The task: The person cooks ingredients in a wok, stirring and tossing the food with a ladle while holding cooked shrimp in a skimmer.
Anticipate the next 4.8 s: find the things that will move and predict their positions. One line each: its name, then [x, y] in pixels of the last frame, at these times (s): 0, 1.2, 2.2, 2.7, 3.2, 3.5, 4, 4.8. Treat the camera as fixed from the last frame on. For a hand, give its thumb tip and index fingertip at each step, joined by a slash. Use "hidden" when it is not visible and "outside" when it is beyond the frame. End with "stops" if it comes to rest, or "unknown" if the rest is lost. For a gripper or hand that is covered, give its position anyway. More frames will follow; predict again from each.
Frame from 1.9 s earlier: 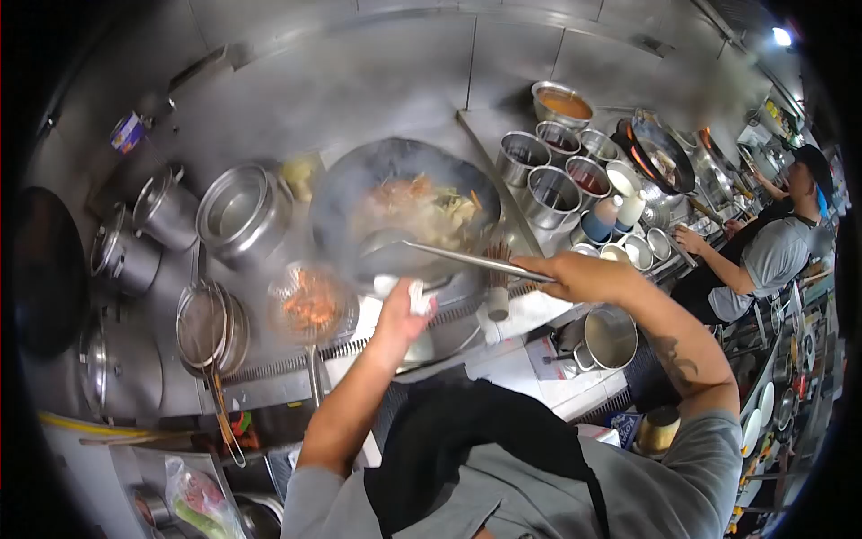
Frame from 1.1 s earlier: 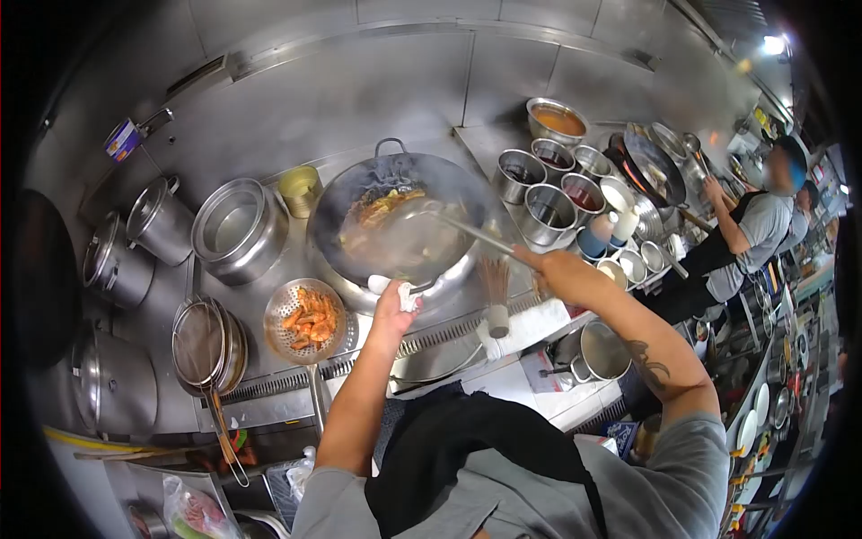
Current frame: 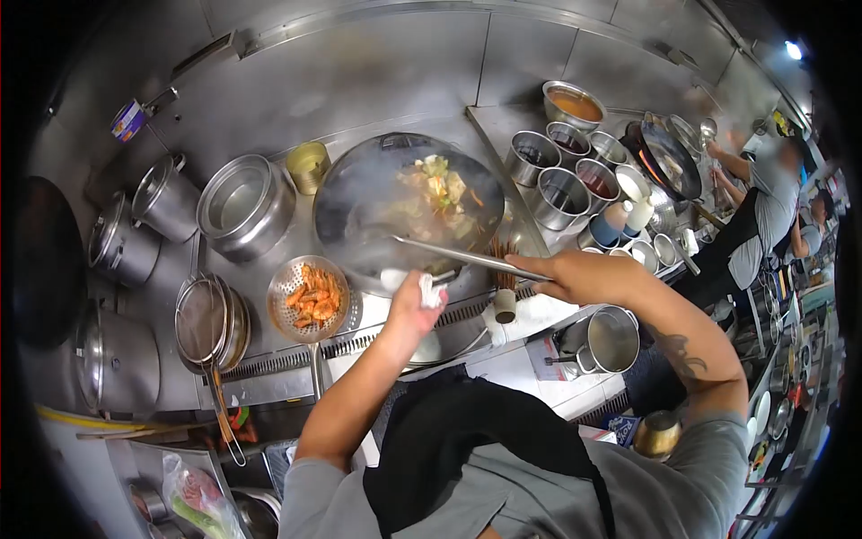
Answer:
large black wok: [408, 212] [415, 227] [395, 190] [398, 201] [414, 210] [423, 223] [418, 217] [404, 203]
long-handled metal ladle: [442, 251] [459, 210] [447, 165] [445, 213] [465, 237] [456, 224] [479, 255] [461, 241]
left hand: [424, 270]/[429, 270] [424, 305]/[428, 308] [410, 246]/[413, 252] [418, 258]/[420, 258] [428, 284]/[431, 285] [432, 306]/[435, 307] [421, 277]/[425, 278] [411, 265]/[414, 266]
right hand: [542, 288]/[511, 257] [532, 272]/[515, 236] [466, 211]/[463, 194] [523, 234]/[502, 213] [540, 277]/[513, 247] [537, 276]/[514, 241] [563, 279]/[531, 260] [551, 274]/[519, 254]

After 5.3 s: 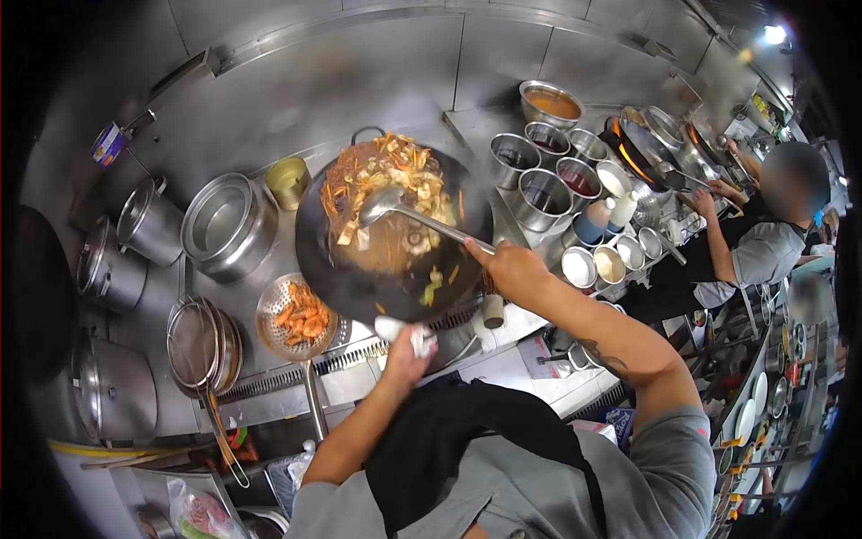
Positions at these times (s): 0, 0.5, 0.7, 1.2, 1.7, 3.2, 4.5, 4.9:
large black wok: [395, 232] [376, 204] [373, 204] [368, 205] [371, 218] [395, 238] [386, 222] [393, 226]
long-handled metal ladle: [428, 222] [449, 165] [382, 194] [406, 187] [433, 221] [437, 218] [428, 239] [451, 236]
left hand: [414, 318]/[416, 320] [395, 267]/[397, 267] [396, 266]/[398, 267] [394, 264]/[396, 264] [405, 275]/[407, 275] [410, 324]/[414, 325] [409, 280]/[411, 280] [410, 304]/[411, 304]
right hand: [503, 269]/[475, 240] [493, 201]/[481, 177] [434, 230]/[424, 206] [456, 221]/[443, 197] [527, 246]/[493, 223] [518, 265]/[494, 232] [529, 265]/[502, 238] [524, 279]/[509, 250]

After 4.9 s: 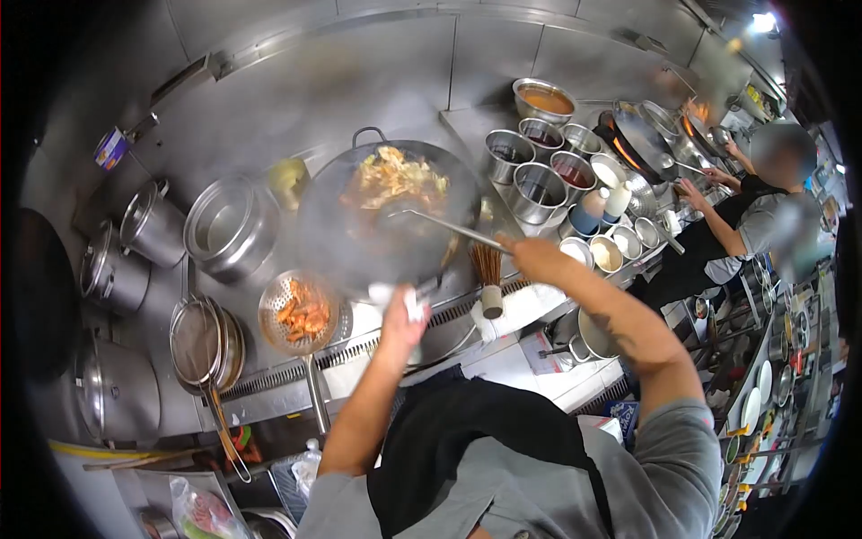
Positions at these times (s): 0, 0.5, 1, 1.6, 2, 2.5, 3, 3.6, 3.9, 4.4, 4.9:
large black wok: [391, 218] [378, 204] [372, 200] [381, 205] [385, 204] [373, 201] [370, 200] [367, 201] [367, 200] [367, 200] [375, 201]
long-handled metal ladle: [447, 225] [473, 219] [441, 190] [441, 191] [448, 201] [449, 214] [400, 197] [425, 191] [406, 234] [423, 211] [433, 207]
left hand: [409, 293]/[410, 294] [392, 262]/[392, 265] stops
right hand: [520, 264]/[504, 237] [561, 256]/[539, 227] [470, 238]/[469, 223] [491, 244]/[486, 218] [500, 255]/[494, 245] [506, 257]/[498, 236] [448, 234]/[443, 217] [478, 234]/[472, 216] [468, 262]/[459, 242] [469, 256]/[464, 231] [485, 246]/[479, 228]

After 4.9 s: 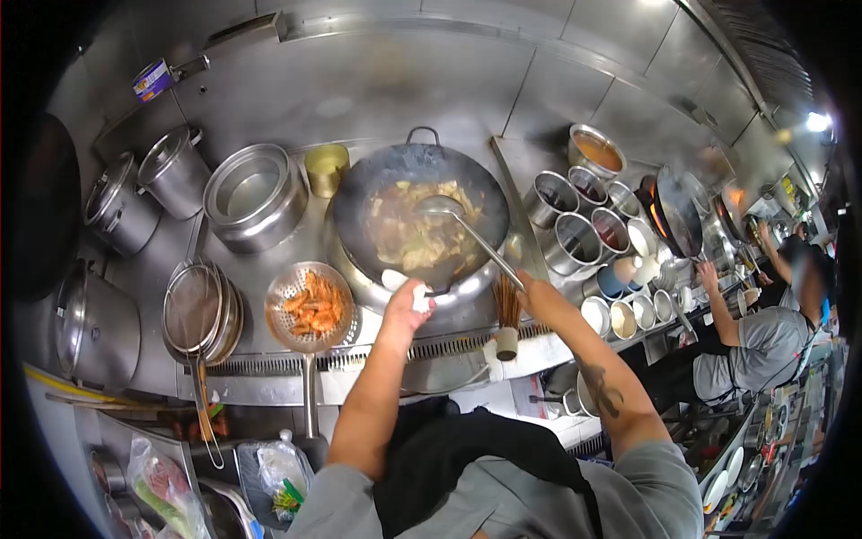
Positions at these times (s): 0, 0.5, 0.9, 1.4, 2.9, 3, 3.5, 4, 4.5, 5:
long-handled metal ladle: [480, 240] [475, 250] [440, 234] [428, 235] [475, 239] [482, 239] [496, 238] [469, 234] [427, 231] [452, 236]
right hand: [521, 292]/[519, 273] [523, 302]/[516, 276] [489, 287]/[483, 262] [475, 283]/[471, 258] [510, 288]/[511, 262] [517, 292]/[519, 267] [535, 297]/[536, 271] [507, 288]/[505, 265] [474, 284]/[469, 258] [497, 279]/[490, 258]

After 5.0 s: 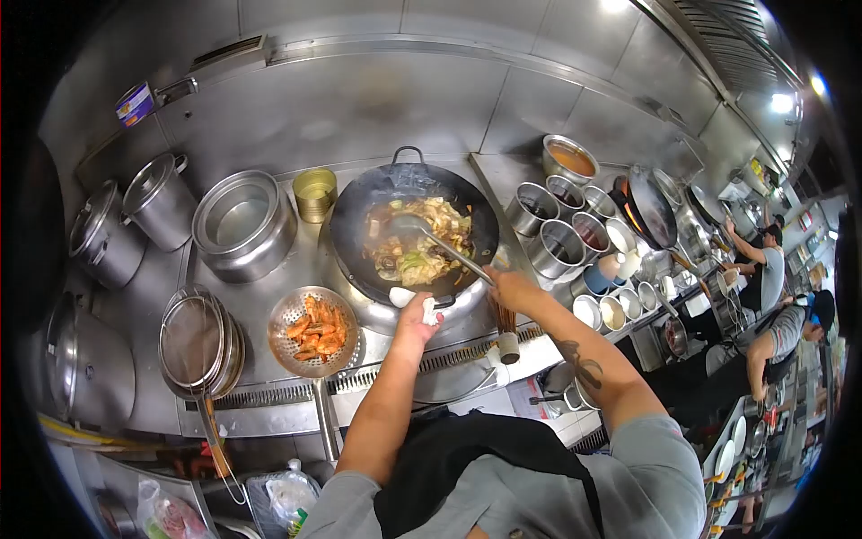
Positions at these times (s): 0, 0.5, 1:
large black wok: [414, 233] [413, 234] [433, 263]
long-handled metal ladle: [451, 251] [493, 253] [502, 240]
left hand: [431, 291]/[430, 294] [431, 291]/[431, 294] [434, 345]/[434, 347]
right hand: [497, 287]/[489, 267] [530, 295]/[526, 271] [532, 285]/[529, 273]

